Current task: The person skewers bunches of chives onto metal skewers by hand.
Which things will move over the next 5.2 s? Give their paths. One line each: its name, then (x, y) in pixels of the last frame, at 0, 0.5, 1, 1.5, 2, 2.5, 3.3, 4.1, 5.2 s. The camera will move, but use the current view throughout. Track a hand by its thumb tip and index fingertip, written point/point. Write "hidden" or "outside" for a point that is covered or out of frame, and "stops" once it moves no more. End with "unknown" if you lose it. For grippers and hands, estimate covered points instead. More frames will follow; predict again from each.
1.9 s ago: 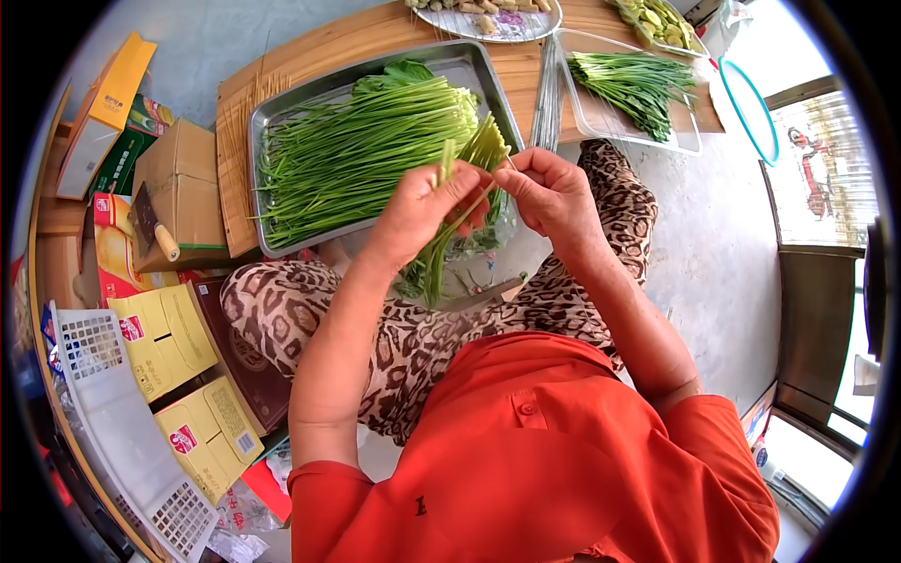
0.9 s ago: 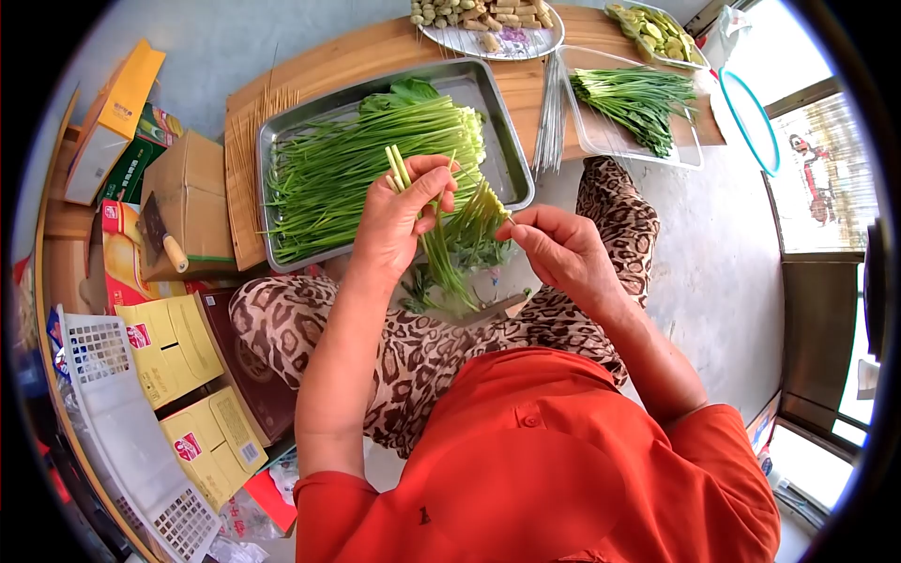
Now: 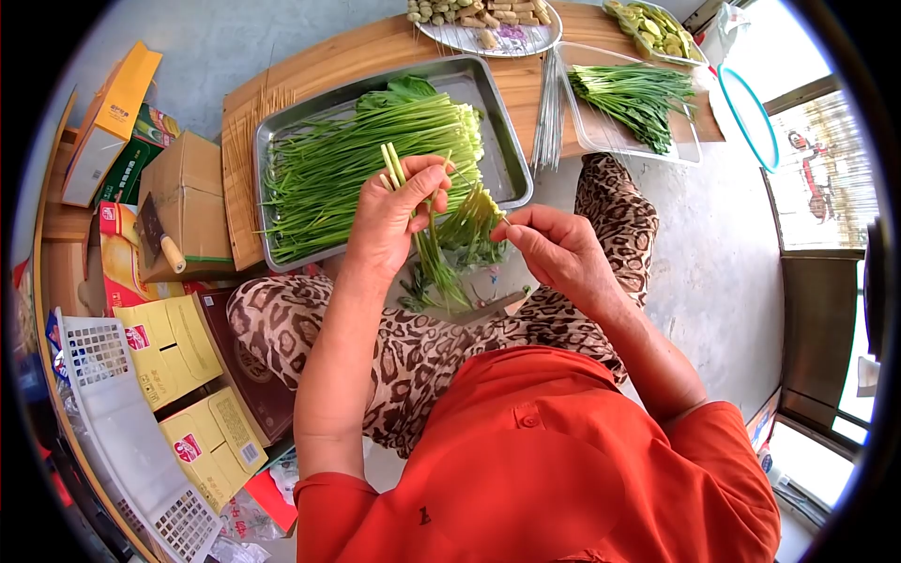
metal skewer threaded with chives: (476, 218) (474, 220) (473, 220) (471, 224) (492, 193) (484, 173) (472, 200) (468, 208) (467, 215)
small bunch of loose chives: (424, 233) (422, 234) (420, 238) (418, 241) (425, 219) (441, 262) (427, 237) (427, 239) (419, 244)
right hand: (513, 233)/(499, 240) (512, 234)/(498, 241) (511, 229)/(497, 240) (510, 235)/(499, 246) (516, 197)/(509, 203) (501, 188)/(503, 196) (515, 212)/(496, 224) (506, 222)/(491, 232) (507, 226)/(493, 241)

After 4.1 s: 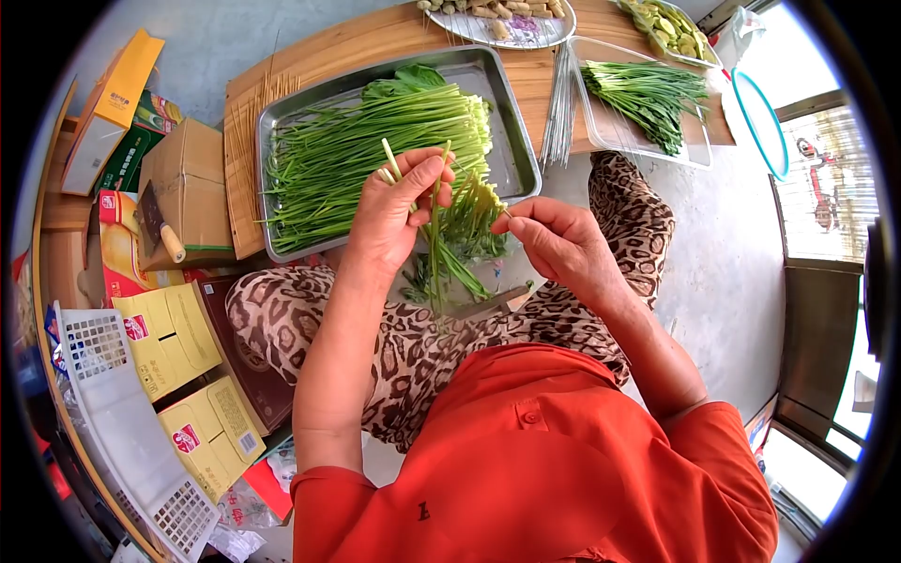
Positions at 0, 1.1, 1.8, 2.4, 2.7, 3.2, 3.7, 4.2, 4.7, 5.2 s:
metal skewer threaded with chives: (476, 207) (475, 214) (475, 214) (486, 183) (487, 172) (493, 168) (480, 217) stops
small bunch of loose chives: (432, 236) (424, 242) (423, 241) (445, 230) (452, 238) (442, 255) (427, 245) stops
left hand: (436, 160)/(445, 158) (440, 173)/(443, 167) (438, 173)/(442, 166) (479, 203)/(463, 199) (495, 208)/(494, 211) (492, 200)/(490, 192) (438, 166)/(447, 160) (442, 171)/(451, 165) (442, 171)/(451, 166) (445, 179)/(450, 172)
right hand: (516, 223)/(500, 232) (517, 228)/(501, 242) (517, 228)/(500, 239) (504, 201)/(500, 206) (507, 192)/(509, 198) (517, 189)/(517, 202) (526, 234)/(507, 246) (524, 236)/(508, 249) unknown

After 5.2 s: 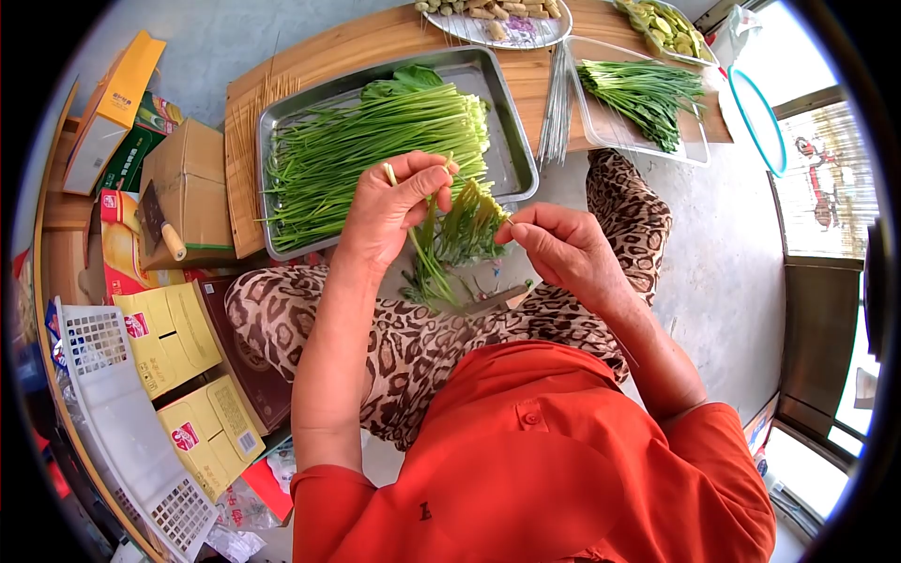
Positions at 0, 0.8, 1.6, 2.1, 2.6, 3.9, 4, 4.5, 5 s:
metal skewer threaded with chives: (474, 213) (480, 202) (481, 174) (489, 192) (477, 210) stops
small bunch of loose chives: (422, 239) (421, 237) (443, 225) (427, 240) (420, 242) (412, 247) (412, 247) (416, 191) (426, 229)
left hand: (441, 173)/(447, 167) (463, 187)/(453, 179) (493, 203)/(494, 195) (460, 178)/(464, 174) (436, 160)/(448, 159) (439, 167)/(449, 165) (443, 170)/(453, 168) (444, 159)/(468, 162) (464, 178)/(478, 182)
right hand: (518, 226)/(503, 241) (508, 210)/(498, 226) (494, 186)/(493, 193) (521, 195)/(512, 206) (519, 231)/(503, 237) (513, 231)/(498, 240) (513, 229)/(497, 239) (520, 220)/(502, 235) (531, 225)/(517, 242)

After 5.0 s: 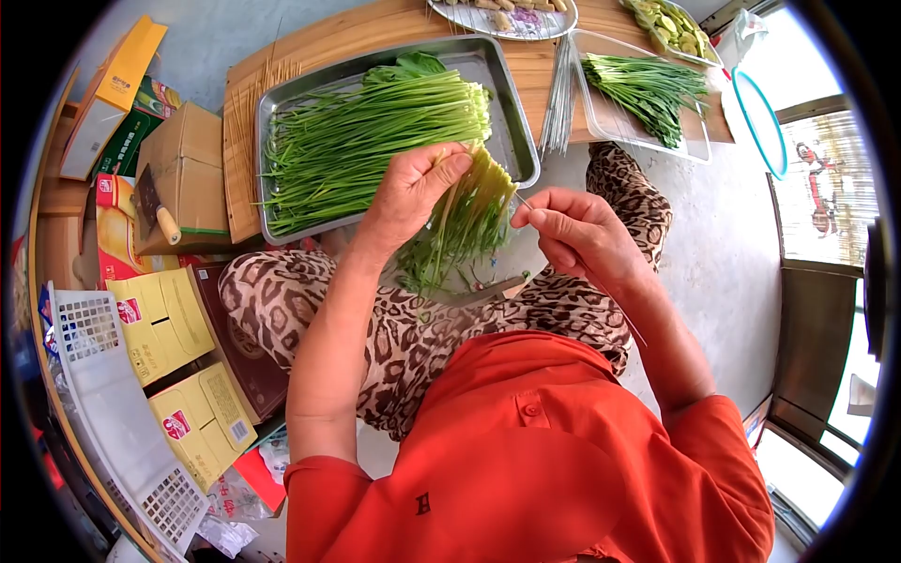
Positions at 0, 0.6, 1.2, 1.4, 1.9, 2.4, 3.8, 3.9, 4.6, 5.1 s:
metal skewer threaded with chives: (477, 190) (477, 199) (476, 203) (479, 207) (479, 212) (498, 198) (482, 203) stops
small bunch of loose chives: (428, 211) (431, 213) (432, 220) (433, 224) (432, 227) (431, 182) (424, 197) (425, 197) (425, 200) (423, 206)
left hand: (468, 160)/(482, 165) (475, 185)/(481, 183) (485, 186)/(475, 193) (490, 190)/(479, 196) (493, 194)/(489, 195) (441, 141)/(468, 126) (441, 142)/(452, 137) (442, 144)/(453, 138) (443, 146)/(454, 141) (447, 155)/(457, 151)
right hand: (536, 209)/(521, 226) (537, 220)/(523, 239) (510, 216)/(521, 205) (506, 215)/(527, 201) (508, 213)/(525, 202) (530, 209)/(532, 196) (516, 212)/(520, 201) stops

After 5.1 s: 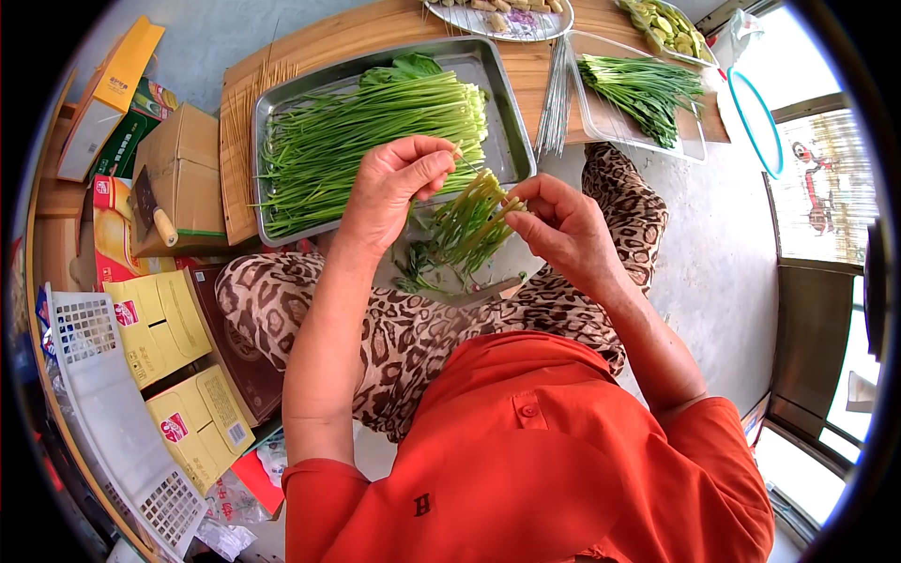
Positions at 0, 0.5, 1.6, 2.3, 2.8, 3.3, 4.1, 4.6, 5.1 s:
metal skewer threaded with chives: (477, 207) (476, 208) (537, 244) (516, 240) (498, 219) (470, 212) (472, 216) (469, 210) (495, 209)
small bunch of loose chives: hidden hidden (417, 104) outside (410, 210) (402, 211) (397, 182) (417, 188) (395, 178)
left hand: (444, 156)/(453, 152) (467, 176)/(475, 172) (428, 104)/(429, 92) outside (438, 159)/(441, 155) (426, 161)/(430, 155) (434, 168)/(430, 162) (454, 175)/(451, 174) (409, 144)/(417, 140)
right hand: (511, 217)/(514, 208) (510, 218)/(513, 209) (566, 256)/(566, 246) (550, 248)/(553, 238) (534, 229)/(535, 219) (501, 222)/(503, 209) (504, 223)/(504, 213) (499, 212)/(502, 206) (525, 213)/(529, 209)

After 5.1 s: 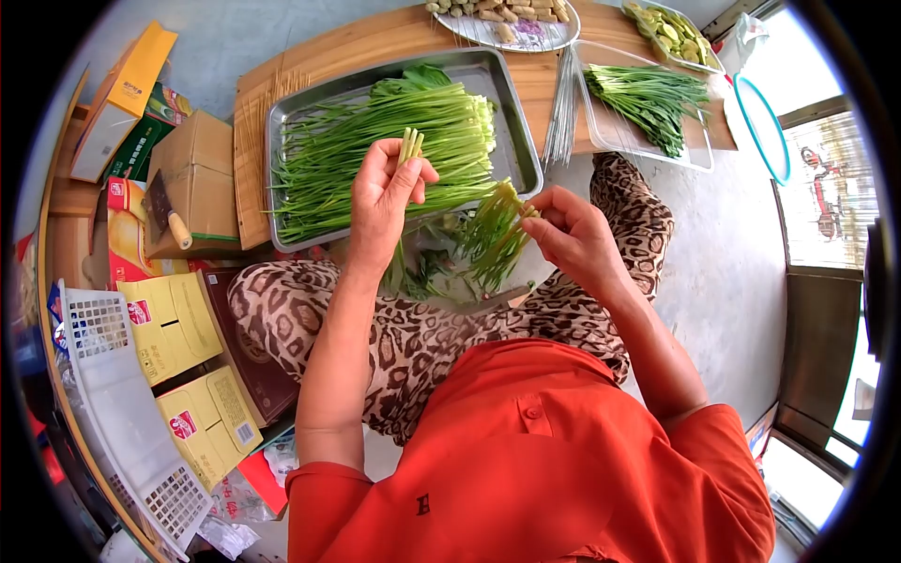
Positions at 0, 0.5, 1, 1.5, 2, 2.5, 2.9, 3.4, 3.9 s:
metal skewer threaded with chives: (498, 220) (476, 218) stops
small bunch of loose chives: (403, 190) (420, 216) (420, 217) (421, 219) (428, 225) (430, 196) (424, 219) (424, 220) (428, 232)
left hand: (416, 157)/(424, 153) (439, 167)/(437, 164) (434, 170)/(441, 165) (436, 171)/(444, 167) (452, 180)/(458, 178) (443, 172)/(442, 160) (442, 173)/(441, 168) (440, 172)/(444, 168) (452, 180)/(457, 180)
right hand: (528, 224)/(532, 220) (506, 222)/(510, 216) stops

